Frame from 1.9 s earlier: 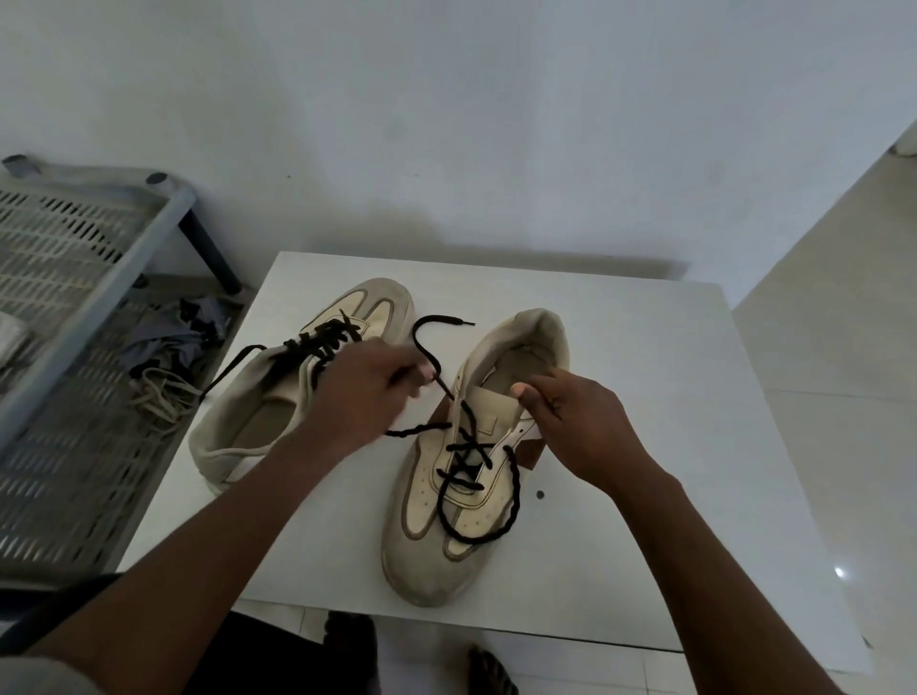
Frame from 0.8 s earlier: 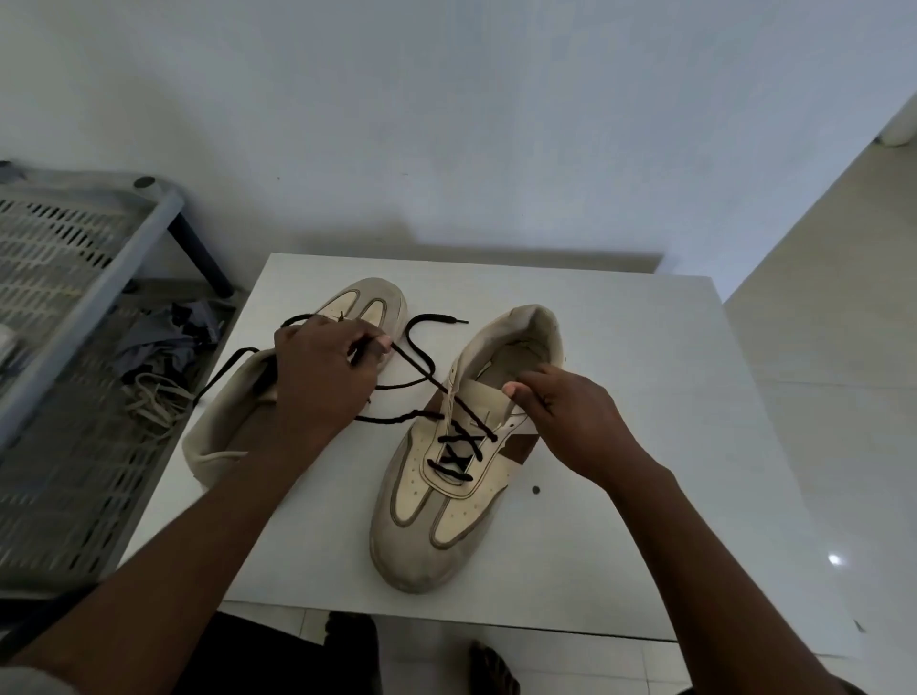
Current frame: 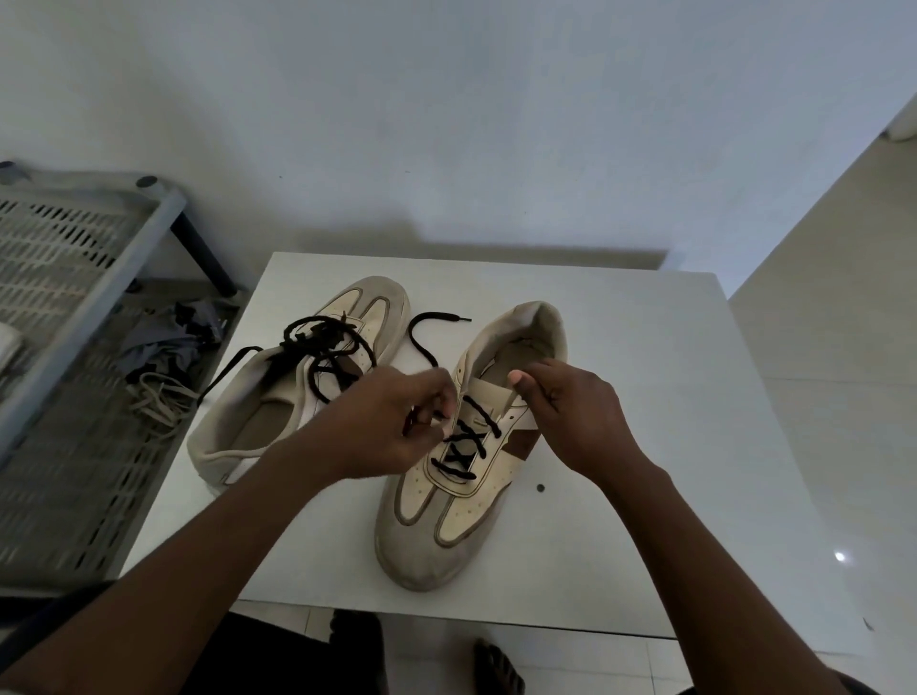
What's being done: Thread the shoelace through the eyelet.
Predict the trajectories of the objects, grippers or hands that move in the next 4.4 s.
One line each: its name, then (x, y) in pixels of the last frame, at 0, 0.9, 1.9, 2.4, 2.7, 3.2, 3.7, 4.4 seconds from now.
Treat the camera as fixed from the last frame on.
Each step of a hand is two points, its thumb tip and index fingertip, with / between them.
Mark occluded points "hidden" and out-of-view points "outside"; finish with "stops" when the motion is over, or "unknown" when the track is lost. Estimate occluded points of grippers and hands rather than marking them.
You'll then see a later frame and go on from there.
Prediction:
black shoelace: (461, 430) (461, 426) (464, 417) (461, 407) (425, 389) (467, 423) (496, 430) (500, 432)
left hand: (442, 428)/(448, 421) (486, 387)/(466, 394) (461, 370)/(442, 397) (401, 311)/(412, 350) (392, 298)/(409, 297) (417, 324)/(400, 345) (490, 405)/(506, 395) (510, 404)/(521, 399)
right hand: (516, 371)/(520, 396) (451, 403)/(451, 405) (471, 374)/(473, 328) (508, 348)/(494, 352) (420, 425)/(412, 419) (502, 394)/(490, 370) (533, 410)/(517, 397) (532, 401)/(526, 386)

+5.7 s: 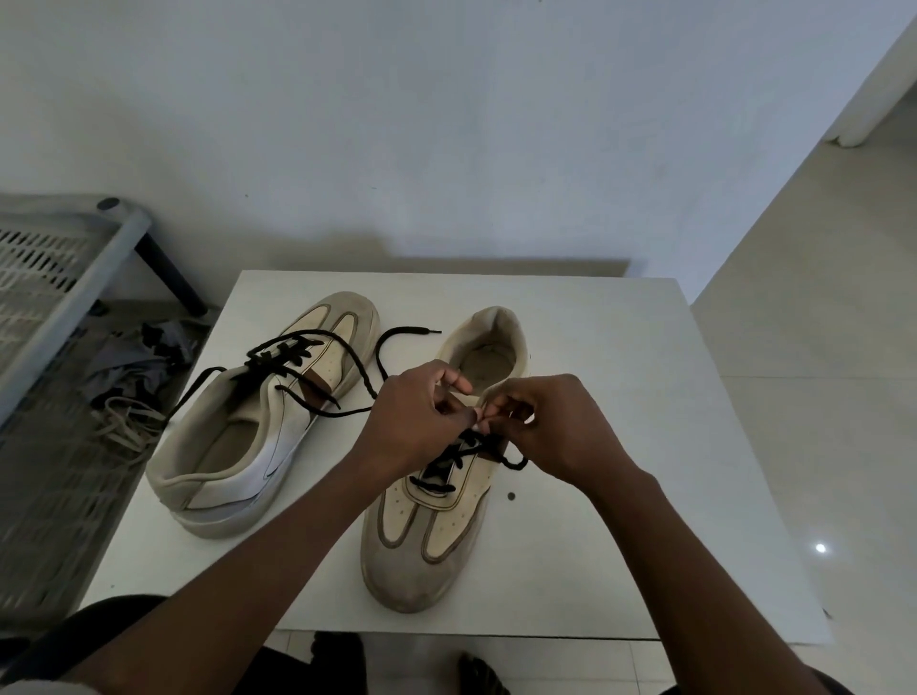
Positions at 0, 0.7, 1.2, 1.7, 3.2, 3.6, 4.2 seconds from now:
black shoelace: (464, 446) (476, 442) (479, 447) (476, 446) (481, 432) (459, 443) (460, 436)
left hand: (482, 411)/(472, 392) (481, 409)/(471, 399) (481, 406)/(485, 388) (484, 407)/(487, 396) (478, 409)/(479, 409) (455, 411)/(482, 427) (484, 456)/(481, 407)
right hand: (479, 423)/(479, 415) (518, 424)/(522, 412) (502, 394)/(520, 423) (511, 379)/(516, 429) (532, 389)/(534, 435) (473, 429)/(504, 429) (507, 408)/(506, 432)

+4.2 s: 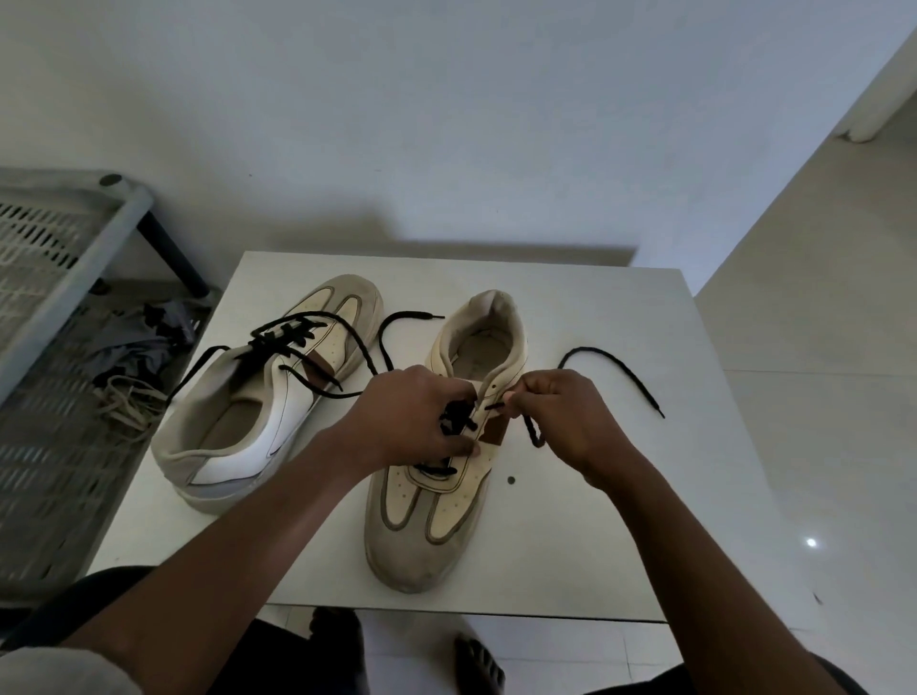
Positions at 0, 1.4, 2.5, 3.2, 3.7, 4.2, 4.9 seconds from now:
black shoelace: (461, 420) (448, 397) (450, 404) (451, 405) (448, 413) (443, 414) (437, 414)
left hand: (485, 439)/(483, 392) (445, 332)/(454, 343) (459, 352)/(477, 369) (441, 385)/(461, 338) (426, 379)/(459, 357) (424, 372)/(444, 358) (420, 389)/(426, 371)
right hand: (509, 393)/(507, 416) (566, 310)/(556, 267) (582, 283)/(576, 270) (493, 343)/(483, 339) (478, 360)/(473, 365) (457, 374)/(453, 380) (449, 369)/(443, 372)

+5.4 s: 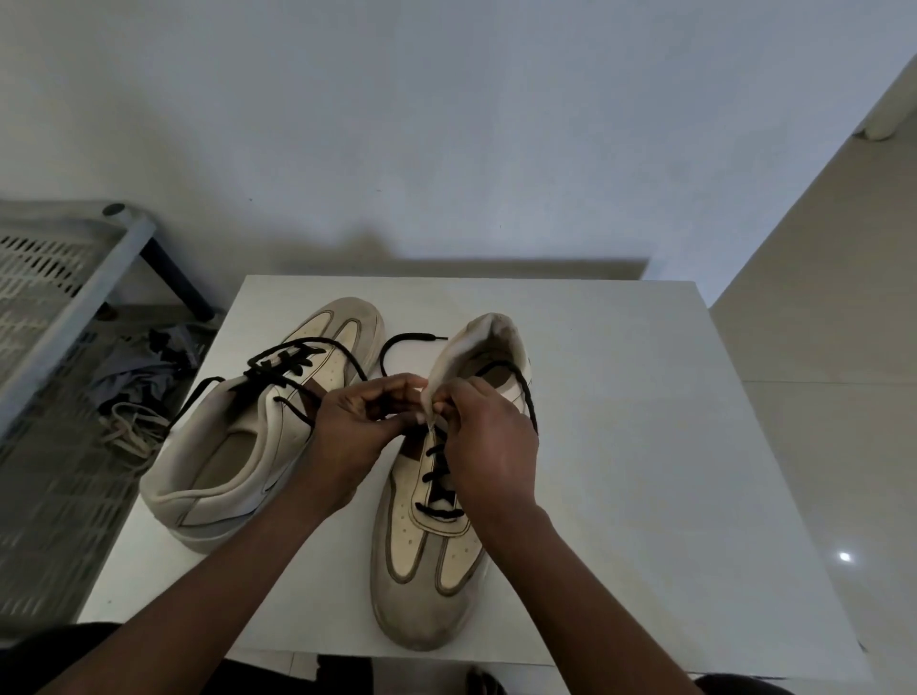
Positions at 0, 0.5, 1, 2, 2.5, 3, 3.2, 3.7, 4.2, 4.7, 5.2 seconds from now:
cream and grey sneaker: (447, 480) (442, 480) (443, 482) (401, 477) (404, 476) (424, 486) (421, 487) (423, 489) (422, 490) stops
black shoelace: (436, 450) (439, 444) (442, 437) (401, 423) (415, 435) (418, 434) (427, 446) (422, 439) (423, 443) (418, 433) (426, 435)
left hand: (421, 419)/(423, 385) (419, 411)/(423, 387) (390, 396)/(399, 403) (271, 351)/(253, 333) (392, 388)/(406, 392) (250, 335)/(246, 323) (403, 416)/(415, 392) (371, 379)/(375, 371) (394, 449)/(389, 445) (396, 378)/(376, 389) (409, 383)/(393, 410)
right hand: (452, 411)/(438, 404) (449, 402)/(438, 400) (479, 381)/(470, 397) (498, 379)/(480, 380) (467, 431)/(479, 401) (482, 434)/(486, 424) (466, 427)/(473, 421) (461, 430)/(475, 431) (461, 426)/(479, 422) (438, 389)/(431, 360) (453, 357)/(434, 372)

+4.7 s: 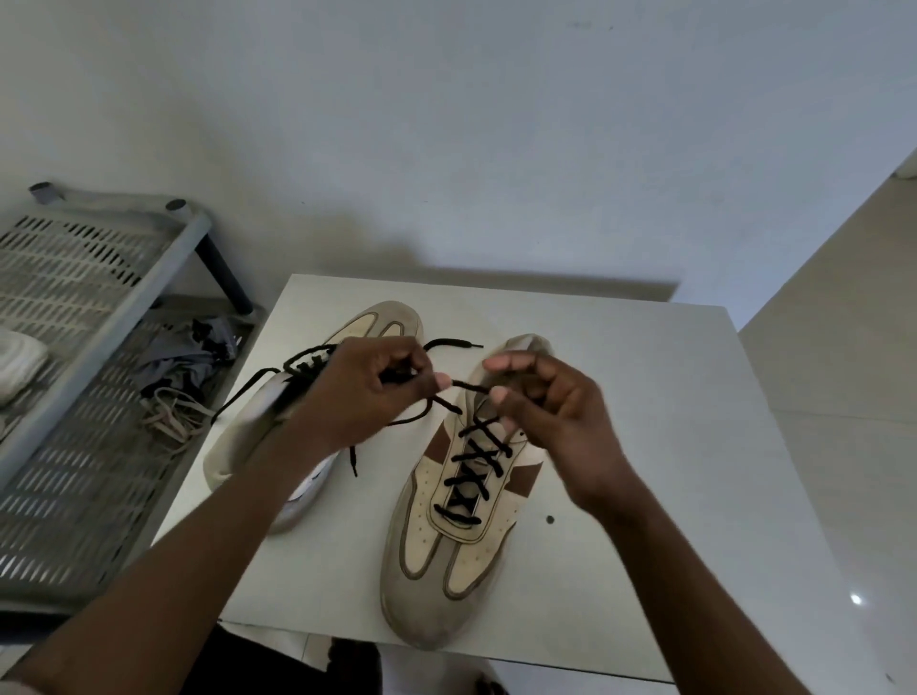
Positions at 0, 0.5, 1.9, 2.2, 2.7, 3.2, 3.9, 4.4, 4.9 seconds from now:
black shoelace: (470, 433) (479, 435) (440, 411) (472, 427) (481, 437) (464, 429) (489, 434) (494, 450) (500, 457)
left hand: (452, 380)/(430, 389) (465, 385)/(446, 409) (417, 331)/(438, 335) (383, 343)/(414, 337) (456, 369)/(465, 384) (444, 339)/(469, 346) (482, 368)/(487, 363) (506, 417)/(520, 406) (501, 424)/(516, 425)
right hand: (492, 392)/(486, 365) (510, 362)/(490, 376) (429, 425)/(420, 419) (555, 403)/(533, 374) (530, 437)/(517, 403) (466, 425)/(469, 427) (524, 396)/(514, 379) (531, 440)/(521, 416) (529, 439)/(527, 418)

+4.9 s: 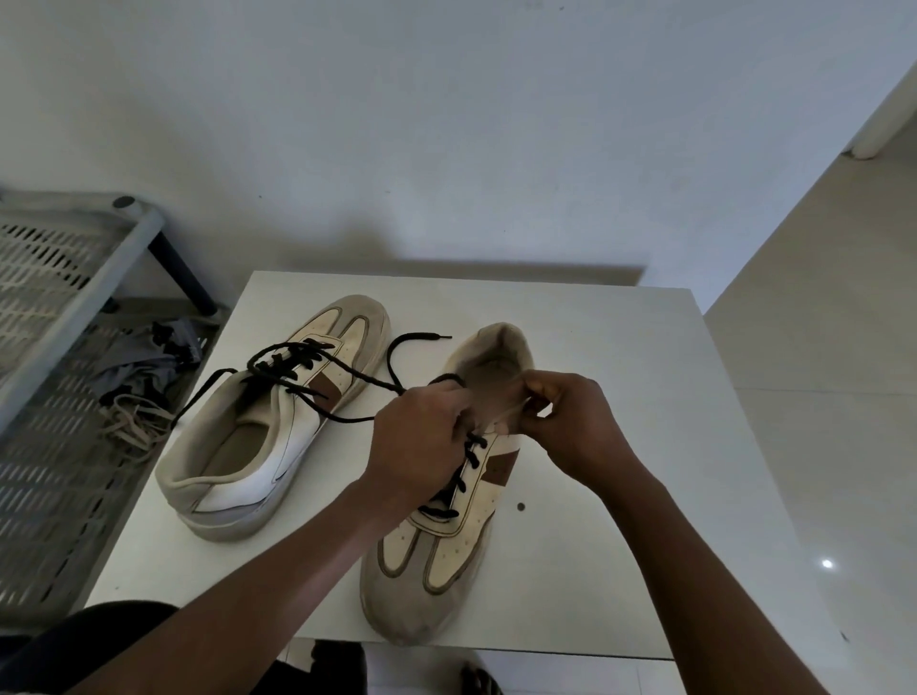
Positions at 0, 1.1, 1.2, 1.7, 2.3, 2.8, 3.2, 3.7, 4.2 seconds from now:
black shoelace: (467, 447) (471, 449) (470, 451) (468, 459) (471, 455) (483, 446) (481, 453) (501, 440) (475, 455)
left hand: (468, 414)/(482, 415) (488, 422)/(504, 410) (486, 425)/(499, 401) (499, 420)/(496, 385) (500, 412)/(502, 400) (504, 418)/(494, 400) (502, 420)/(494, 410) (498, 422)/(499, 409) (504, 425)/(505, 417)
right hand: (496, 428)/(492, 406) (507, 420)/(502, 409) (507, 421)/(500, 409) (495, 457)/(509, 438) (501, 422)/(504, 436) (588, 406)/(619, 429) (516, 427)/(520, 409) (607, 349)/(617, 365) (502, 425)/(517, 418)

